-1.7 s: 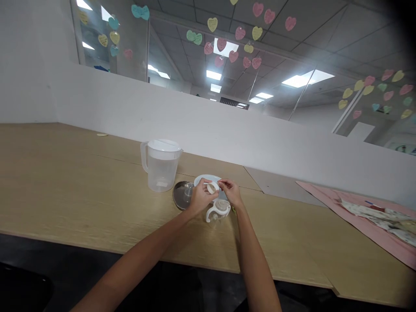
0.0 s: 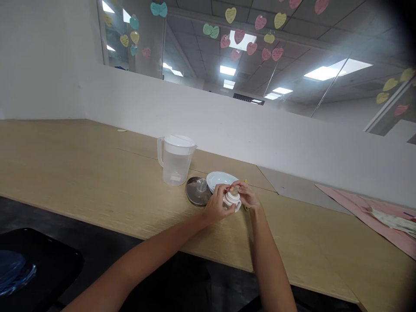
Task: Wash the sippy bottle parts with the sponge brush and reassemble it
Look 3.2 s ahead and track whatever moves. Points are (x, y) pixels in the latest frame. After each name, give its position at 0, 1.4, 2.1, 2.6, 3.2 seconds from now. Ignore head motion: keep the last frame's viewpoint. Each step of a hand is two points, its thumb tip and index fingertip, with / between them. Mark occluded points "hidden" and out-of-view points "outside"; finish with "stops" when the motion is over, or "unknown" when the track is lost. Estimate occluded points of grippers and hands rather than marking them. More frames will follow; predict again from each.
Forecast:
right hand: (237, 190)/(232, 185) (245, 183)/(236, 189) (249, 186)/(239, 187) (248, 191)/(239, 192) (246, 190)/(238, 191)

